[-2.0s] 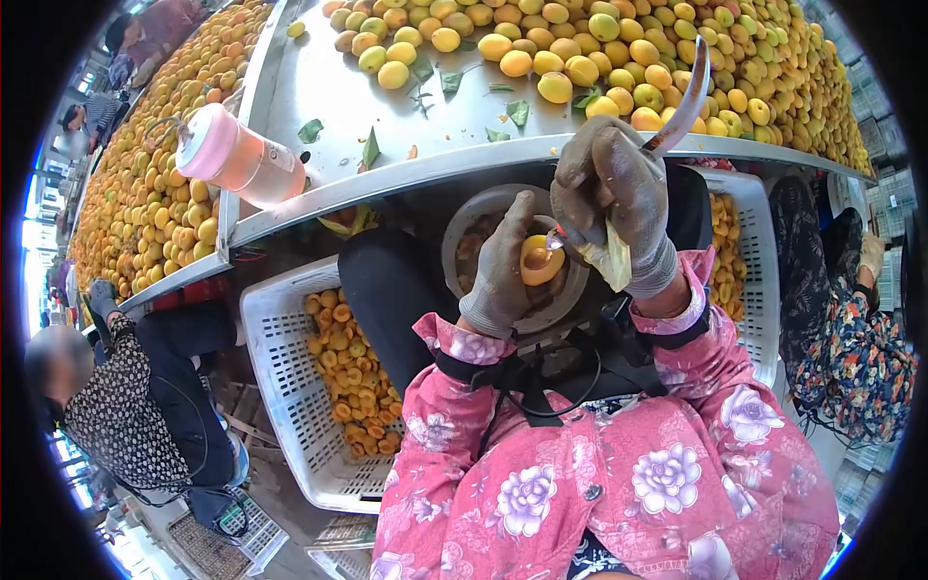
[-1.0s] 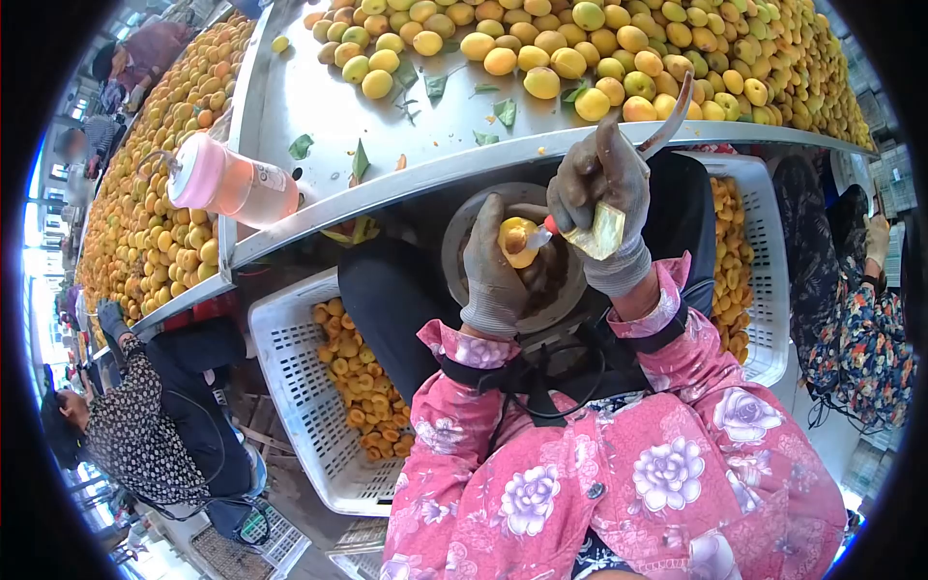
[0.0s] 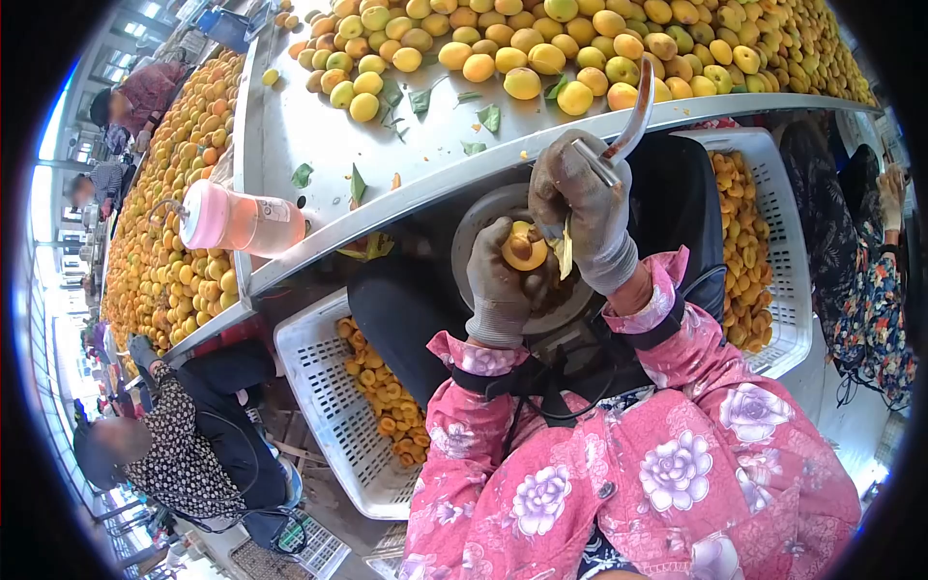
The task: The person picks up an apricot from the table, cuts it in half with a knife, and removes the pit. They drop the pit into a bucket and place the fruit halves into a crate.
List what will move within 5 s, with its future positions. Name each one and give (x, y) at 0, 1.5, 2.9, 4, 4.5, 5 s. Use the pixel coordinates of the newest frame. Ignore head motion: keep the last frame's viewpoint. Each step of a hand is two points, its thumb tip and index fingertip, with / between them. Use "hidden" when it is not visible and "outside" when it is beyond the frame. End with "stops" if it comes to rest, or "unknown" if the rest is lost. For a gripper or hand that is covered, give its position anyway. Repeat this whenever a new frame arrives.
curved knife with pitting scoop: (612, 152) (585, 151) (519, 269) (356, 311) (548, 60) (505, 71)
cut orange apricot: (523, 248) (508, 259) (494, 249) (340, 336) hidden hidden
yellow apricot: (574, 97) (574, 97) (574, 97) (574, 97) (570, 100) (517, 83)
left hand: (487, 219)/(516, 223) (487, 237)/(499, 233) (458, 220)/(490, 218) (428, 247)/(435, 226) (443, 218)/(472, 203) (442, 222)/(473, 208)
right hand: (552, 145)/(550, 186) (559, 130)/(542, 172) (511, 281)/(529, 265) (356, 323)/(349, 277) (552, 75)/(570, 72) (509, 80)/(523, 68)

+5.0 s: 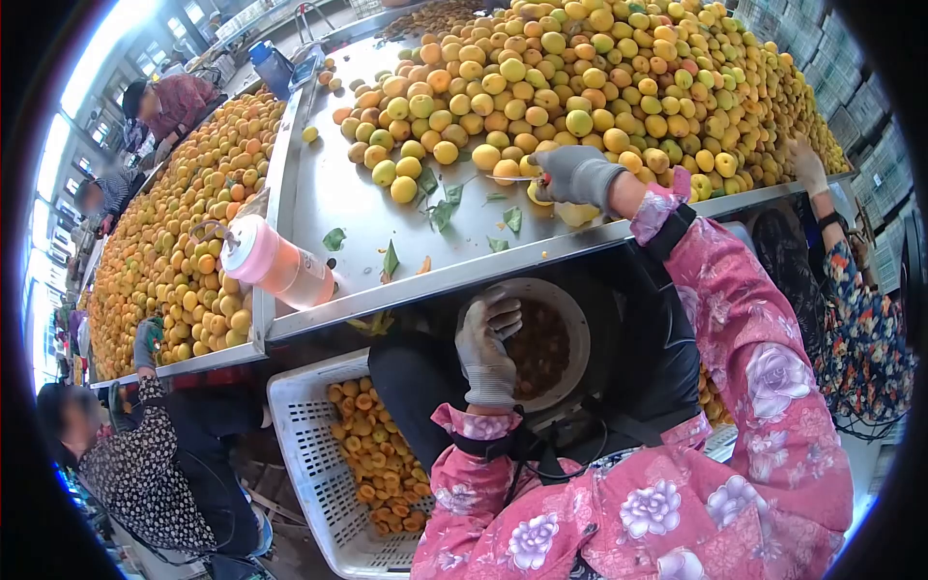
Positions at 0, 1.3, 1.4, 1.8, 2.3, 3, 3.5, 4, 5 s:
curved knife with pitting scoop: (534, 180) (577, 296) (586, 295) (564, 317) (552, 333) (549, 332) (554, 303) (548, 322) (550, 322)
yellow apricot: (541, 191) (517, 306) (527, 308) (533, 306) (524, 315) (528, 312) (519, 300) (525, 307) (531, 305)
left hand: (473, 303)/(497, 295) (502, 325)/(530, 279) (523, 328)/(539, 277) (522, 320)/(539, 279) (509, 333)/(522, 287) (518, 331)/(518, 284) (520, 299)/(529, 296) (535, 308)/(524, 298) (534, 313)/(536, 302)
right hand: (537, 189)/(547, 179) (552, 310)/(547, 288) (556, 313)/(550, 295) (544, 321)/(541, 290) (548, 347)/(553, 339) (542, 341)/(536, 330) (548, 321)/(536, 312) (539, 334)/(537, 323) (538, 336)/(536, 322)

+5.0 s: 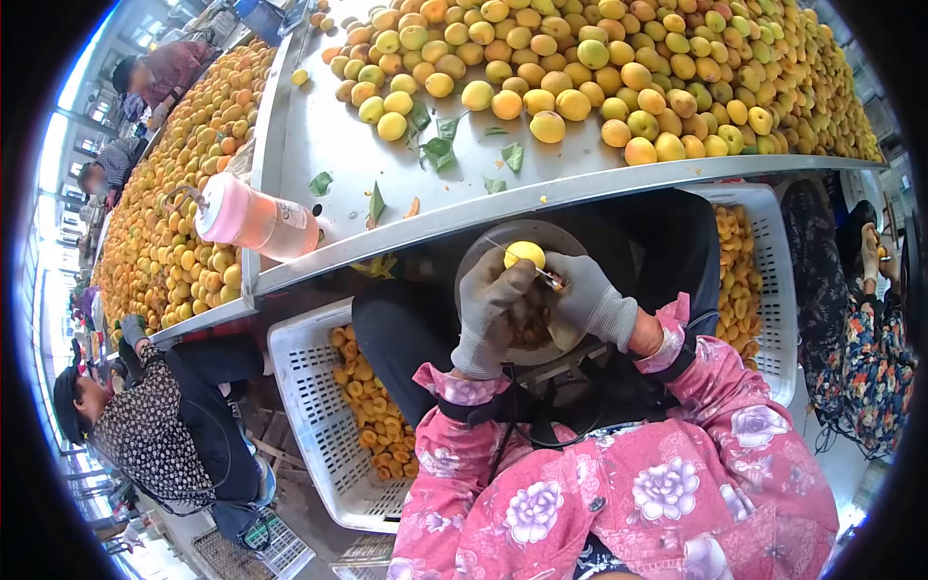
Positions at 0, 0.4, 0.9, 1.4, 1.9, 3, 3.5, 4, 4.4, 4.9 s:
left hand: (526, 268)/(532, 254) (537, 270)/(522, 254) (525, 257)/(522, 256) (539, 265)/(524, 264) (537, 266)/(523, 251) (537, 272)/(515, 255) (534, 267)/(534, 268) (545, 279)/(512, 261) (531, 269)/(524, 261) (531, 272)/(511, 247)
right hand: (534, 292)/(532, 275) (532, 290)/(530, 272) (523, 295)/(523, 283) (529, 305)/(525, 287) (517, 296)/(516, 281) (522, 304)/(517, 295) (538, 290)/(531, 277) (542, 343)/(527, 332) (526, 294)/(523, 283) (531, 299)/(518, 293)

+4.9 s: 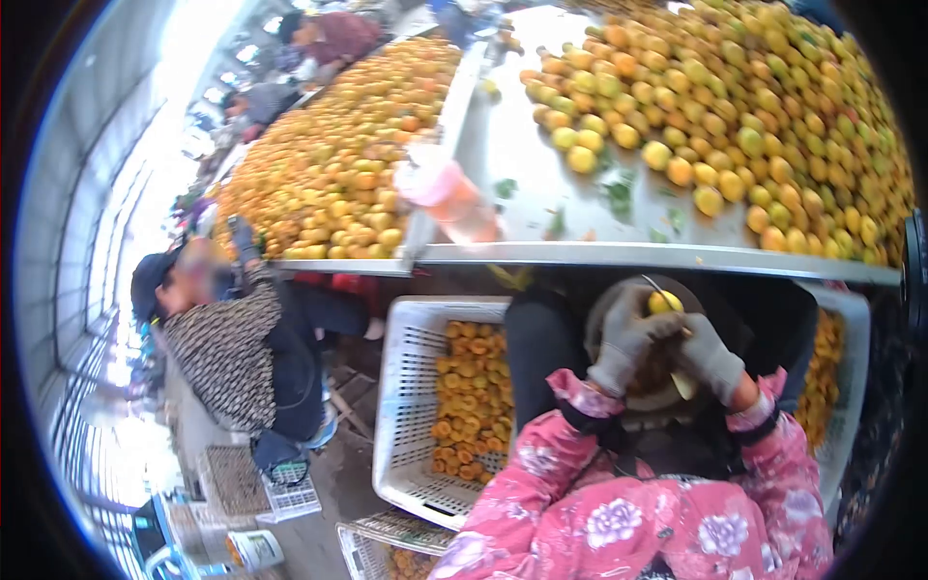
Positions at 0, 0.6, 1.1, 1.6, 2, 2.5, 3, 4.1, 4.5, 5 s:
curved knife with pitting scoop: (677, 318) (681, 321) (693, 327) (681, 327) (669, 346) (649, 313) (671, 322) (644, 311) (676, 302) (659, 314)
yellow apricot: (664, 304) (664, 305) (677, 310) (667, 309) (664, 326) (662, 317) (658, 307) (636, 303) (657, 299) (651, 307)
left hand: (675, 318)/(664, 293) (675, 318)/(664, 295) (670, 315)/(682, 313) (654, 289)/(675, 302) (654, 293)/(674, 311) (622, 291)/(642, 298) (640, 283)/(664, 297) (622, 288)/(636, 304) (638, 287)/(651, 280) (634, 285)/(657, 293)
right hand: (663, 342)/(653, 335) (663, 364)/(654, 361) (676, 324)/(682, 294) (659, 331)/(669, 293) (660, 349)/(663, 320) (632, 314)/(642, 301) (658, 326)/(659, 294) (627, 309)/(636, 300) (658, 308)/(653, 292) (648, 313)/(649, 295)

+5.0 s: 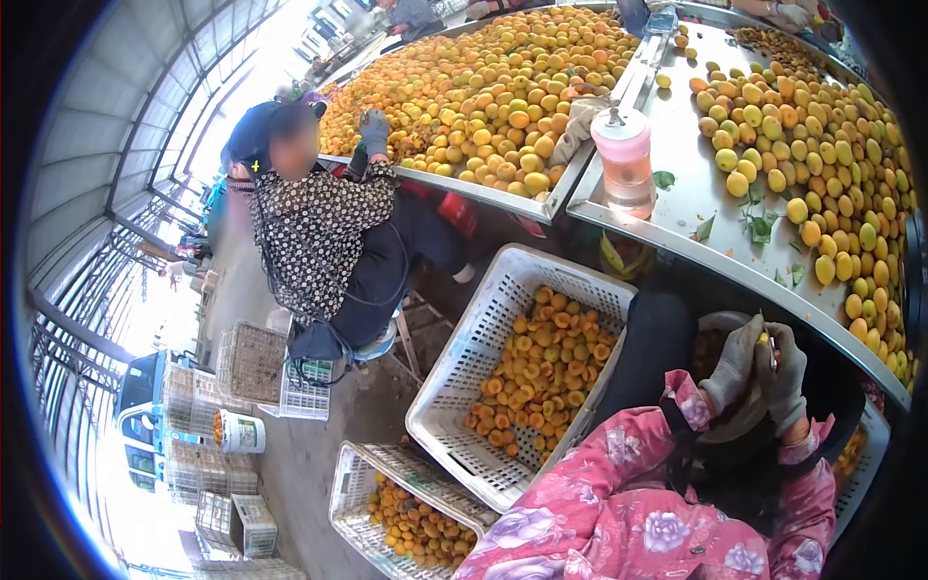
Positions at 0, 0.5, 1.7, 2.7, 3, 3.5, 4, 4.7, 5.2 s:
curved knife with pitting scoop: (770, 348) (780, 333) (760, 369) (761, 360) (775, 358) (764, 352) (764, 344) (763, 349) (753, 372)
yellow apricot: (763, 339) hidden (772, 347) (772, 348) (787, 347) (765, 329) (764, 330) (766, 322) (749, 305)
left hand: (754, 314)/(767, 330) (754, 323)/(750, 337) (772, 334)/(769, 325) (776, 338)/(772, 332) (797, 360)/(788, 343) (773, 324)/(765, 331) (778, 331)/(770, 330) (780, 322)/(767, 335) (754, 296)/(754, 323)
right hand: (762, 343)/(768, 327) (766, 327)/(763, 324) (750, 371)/(751, 365) (761, 374)/(766, 363) (768, 375)/(761, 370) (752, 362)/(751, 358) (746, 355)/(743, 352) (747, 357)/(743, 354) (741, 378)/(738, 371)

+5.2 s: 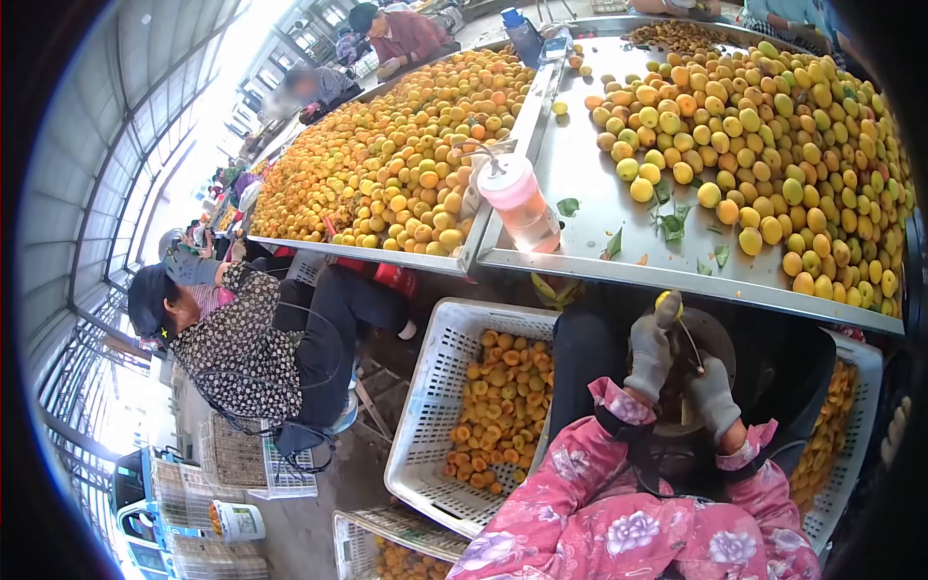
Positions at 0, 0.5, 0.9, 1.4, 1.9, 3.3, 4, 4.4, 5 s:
curved knife with pitting scoop: (697, 361) (740, 333) (725, 331) (692, 329) (709, 346) (703, 335) (683, 329) (698, 322) (731, 325)
yellow apricot: (668, 304) (712, 331) (716, 328) (692, 325) (708, 337) hidden hidden hidden (699, 314)
left hand: (670, 295)/(679, 320) (709, 315)/(732, 330) (706, 317)/(726, 326) (672, 311)/(693, 317) (700, 317)/(717, 333) (680, 319)/(697, 327) (672, 317)/(682, 328) (675, 312)/(679, 324) (689, 309)/(702, 306)
right hand: (687, 370)/(683, 365) (717, 337)/(713, 315) (709, 339)/(714, 317) (680, 328)/(692, 319) (699, 350)/(709, 327) (695, 336)/(706, 327) (675, 332)/(687, 323) (685, 318)/(695, 325) (714, 322)/(712, 325)

